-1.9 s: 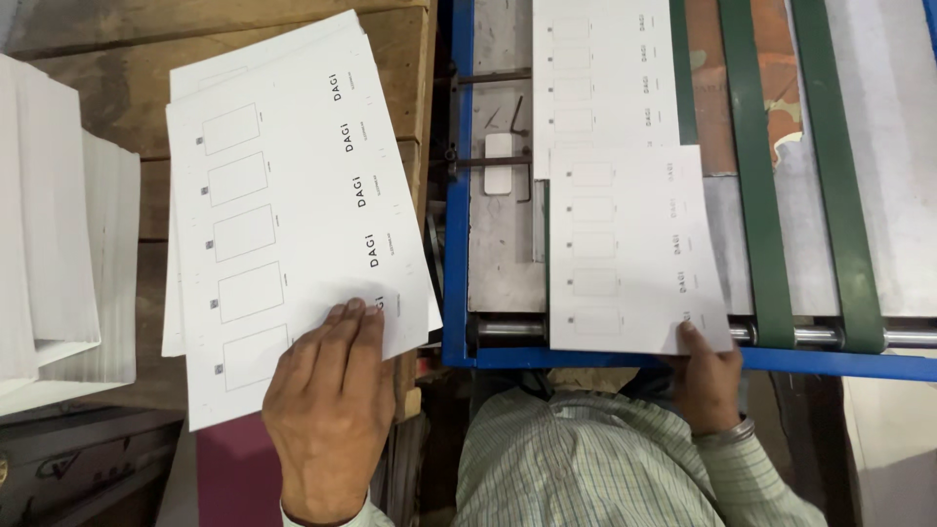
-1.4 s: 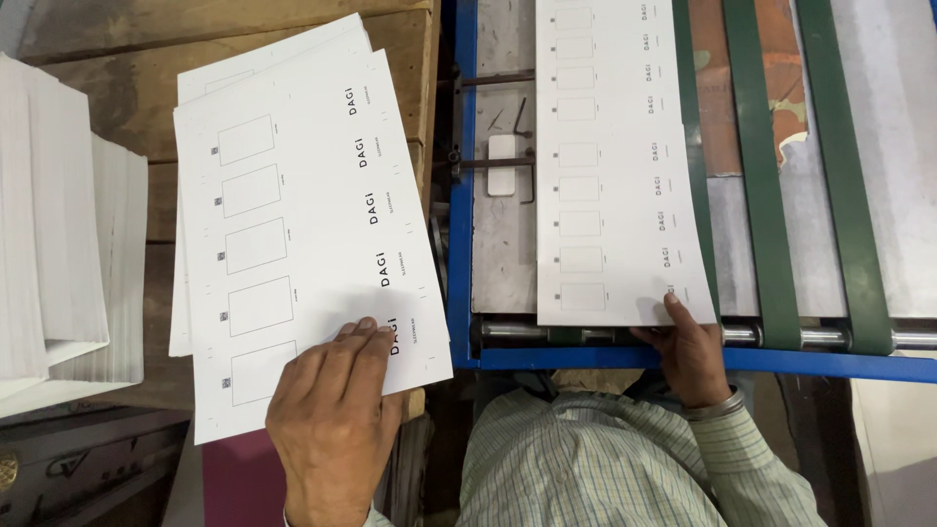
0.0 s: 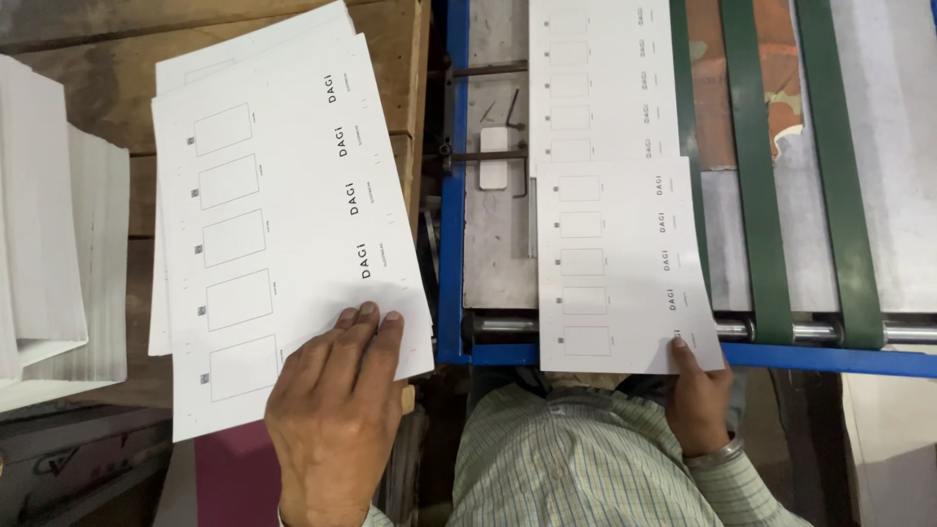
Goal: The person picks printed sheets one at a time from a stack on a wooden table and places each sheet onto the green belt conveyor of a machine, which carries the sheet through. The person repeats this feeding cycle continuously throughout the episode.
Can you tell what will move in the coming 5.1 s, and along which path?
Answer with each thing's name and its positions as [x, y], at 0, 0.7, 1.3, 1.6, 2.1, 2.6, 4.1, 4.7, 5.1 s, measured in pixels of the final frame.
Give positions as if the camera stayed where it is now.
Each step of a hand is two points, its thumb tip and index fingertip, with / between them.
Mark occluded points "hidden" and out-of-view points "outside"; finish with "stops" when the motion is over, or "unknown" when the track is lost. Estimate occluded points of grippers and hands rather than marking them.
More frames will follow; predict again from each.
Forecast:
white printed DAGI sheet: [621, 263] [609, 202] [608, 146] [608, 146] [608, 146] [608, 146] hidden hidden hidden
white printed DAGI sheet: [286, 234] [287, 236] [429, 250] [583, 175] [614, 252] [606, 202] [595, 59] [595, 59] hidden
white printed DAGI sheet: hidden hidden [250, 243] [282, 236] [293, 239] [295, 242] [606, 231] [585, 150] [585, 150]
white printed DAGI sheet: hidden hidden hidden hidden hidden hidden [283, 224] [271, 217] [435, 231]
left hand: [390, 356]/[390, 319] [410, 389]/[388, 336] [570, 429]/[540, 350] [403, 373]/[375, 316] [376, 384]/[380, 323] [365, 386]/[374, 327] [387, 332]/[387, 305] [326, 342]/[326, 286] [563, 392]/[532, 321]
right hand: [680, 342]/[675, 332] [664, 290]/[643, 288] [559, 347]/[527, 325] [656, 272]/[651, 264] [674, 329]/[668, 322] [658, 289]/[635, 293] [663, 320]/[660, 313] [637, 310]/[617, 299] [563, 333]/[536, 298]

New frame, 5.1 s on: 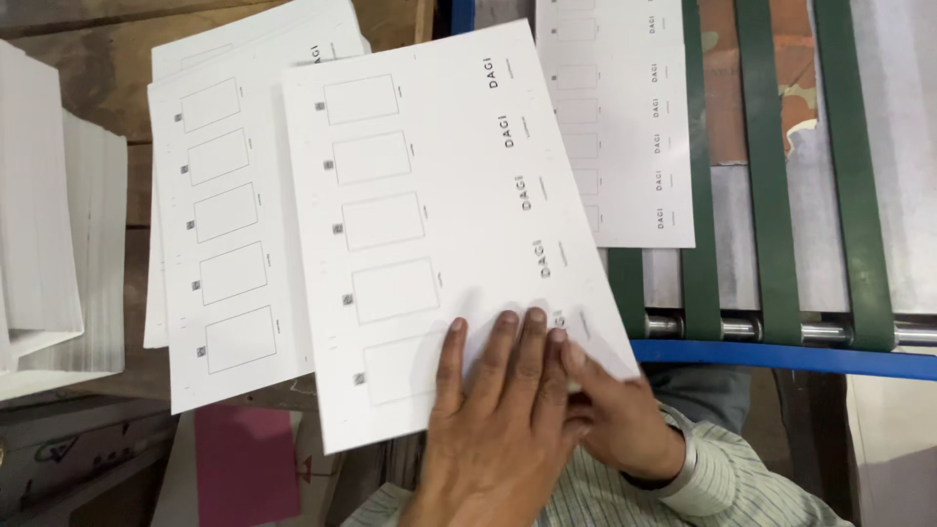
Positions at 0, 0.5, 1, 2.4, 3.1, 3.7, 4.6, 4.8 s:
white printed DAGI sheet: [442, 234] [649, 232] [614, 235] [602, 97] [602, 97] [602, 97] hidden hidden
white printed DAGI sheet: [256, 212] [280, 211] [292, 223] [614, 221] [612, 282] [605, 259] stops
white printed DAGI sheet: hidden hidden hidden [288, 254] [301, 317] [275, 397] [633, 403] [621, 412]
left hand: [578, 418]/[547, 340] [397, 341]/[368, 293] [400, 369]/[375, 318] [401, 387]/[395, 349] [431, 474]/[394, 420] outside/[356, 517] outside outside
right hand: [577, 352]/[549, 310] [687, 309]/[684, 295] [661, 314]/[657, 304] [677, 299]/[676, 281] [663, 356]/[661, 341] [605, 474]/[572, 435] [699, 518]/[698, 492] outside/[684, 506]

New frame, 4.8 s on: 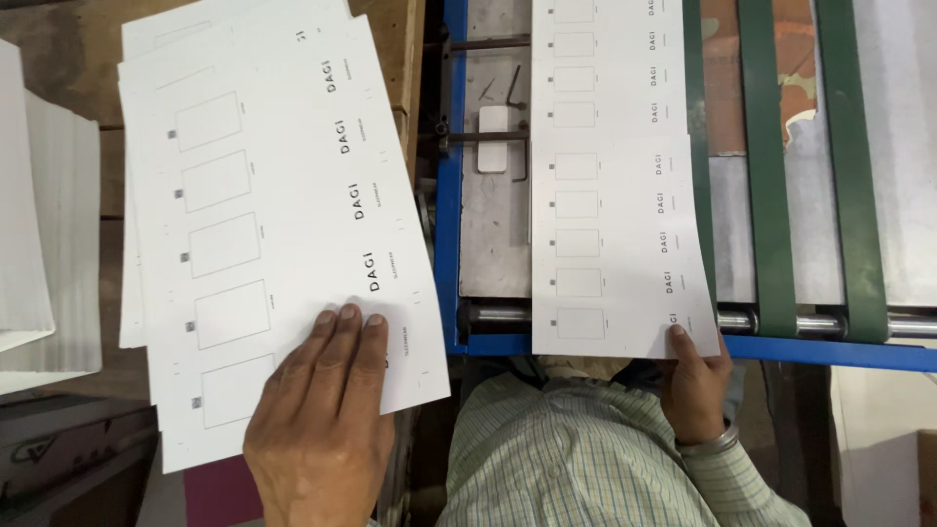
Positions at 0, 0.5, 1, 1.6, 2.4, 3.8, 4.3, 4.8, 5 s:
white printed DAGI sheet: [286, 239] [323, 314] [439, 375] [639, 370] [616, 393] [611, 397] [611, 397] [611, 397] hidden
white printed DAGI sheet: hidden hidden [277, 414] [307, 473] outside [623, 520] [622, 498] [617, 462] [617, 462]
left hand: [387, 366]/[375, 321] [411, 440]/[402, 404] outside/[537, 485] outside outside outside outside outside outside
right hand: [677, 331]/[680, 314] [668, 336]/[649, 329] [582, 507]/[549, 448] [684, 462]/[682, 442] [668, 487]/[652, 477] outside outside outside outside

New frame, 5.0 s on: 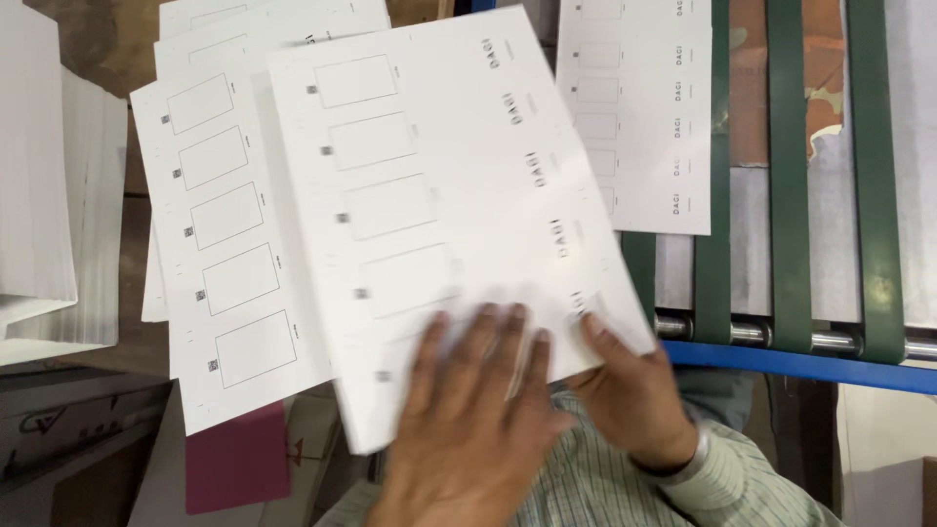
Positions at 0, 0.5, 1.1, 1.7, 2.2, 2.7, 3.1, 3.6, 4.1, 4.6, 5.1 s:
white printed DAGI sheet: [447, 227] [646, 277] [630, 293] [625, 294] [625, 294] [625, 294] [625, 294] [625, 294] hidden hidden hidden
white printed DAGI sheet: [249, 227] [256, 351] [357, 457] outside [612, 491] outside outside outside stops
left hand: [573, 424]/[533, 347] [380, 426]/[379, 394] [433, 494]/[429, 460] outside outside outside outside outside outside outside outside
right hand: [598, 321]/[568, 292] [696, 374]/[696, 359] [675, 390]/[673, 375] outside outside/[675, 502] outside outside outside outside outside outside

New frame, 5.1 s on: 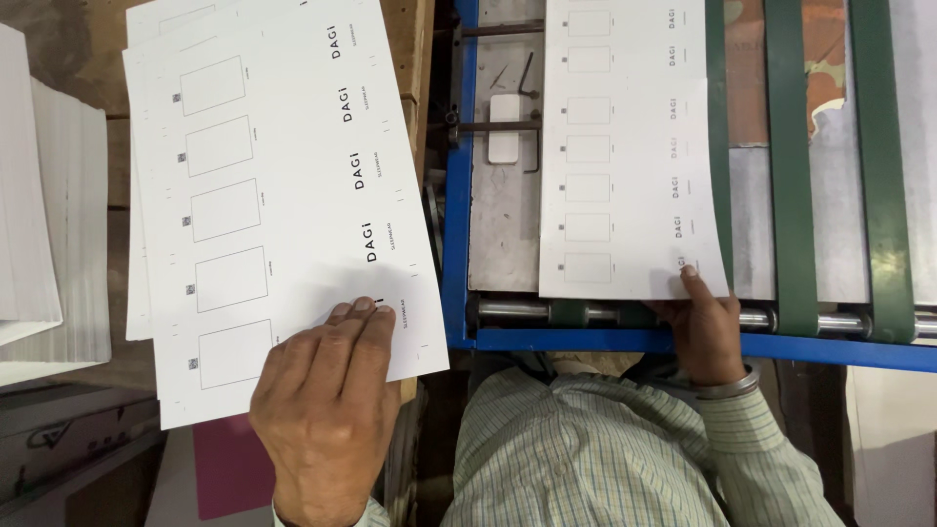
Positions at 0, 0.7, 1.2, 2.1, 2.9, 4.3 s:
white printed DAGI sheet: [286, 208] outside outside outside stops
white printed DAGI sheet: hidden [202, 365] [255, 437] [258, 524] [620, 406] [642, 427]
white printed DAGI sheet: hidden hidden hidden hidden [258, 434] outside
left hand: [390, 342]/[382, 314] outside/[537, 482] outside outside outside outside
right hand: [691, 270]/[675, 262] [586, 497]/[539, 433] [714, 438]/[712, 415] [686, 501]/[662, 477] outside/[690, 526] outside

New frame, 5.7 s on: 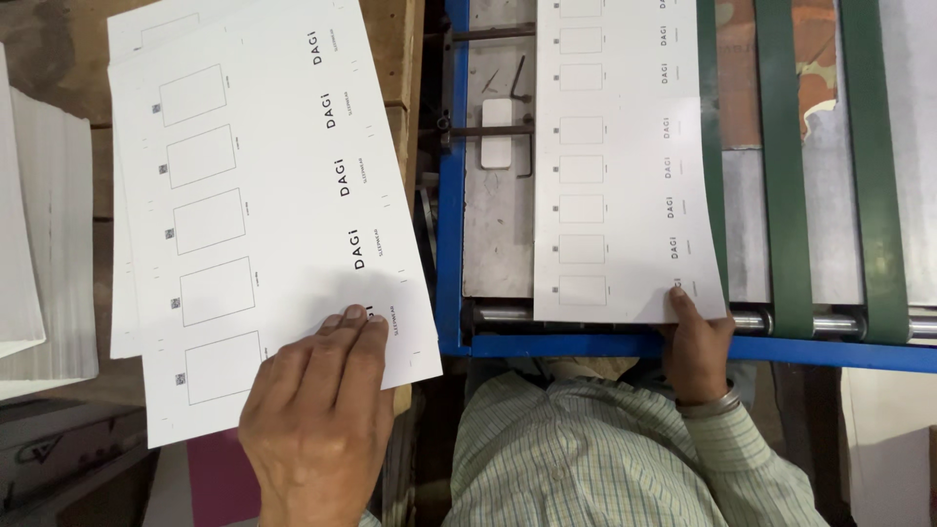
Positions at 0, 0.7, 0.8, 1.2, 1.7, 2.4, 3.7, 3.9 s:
white printed DAGI sheet: [622, 211] [619, 179] [619, 179] [619, 179] [619, 179] [619, 179] hidden hidden
white printed DAGI sheet: [272, 220] [413, 317] [419, 318] [643, 310] [626, 371] [621, 348] stops
white printed DAGI sheet: hidden [211, 397] [211, 397] [261, 448] outside outside outside outside
left hand: [378, 350]/[374, 322] outside/[545, 476] outside/[542, 518] outside outside outside outside outside
right hand: [675, 291]/[672, 282] [602, 491]/[557, 425] [594, 461]/[562, 414] [703, 435]/[702, 420] [690, 524]/[687, 497] outside outside outside

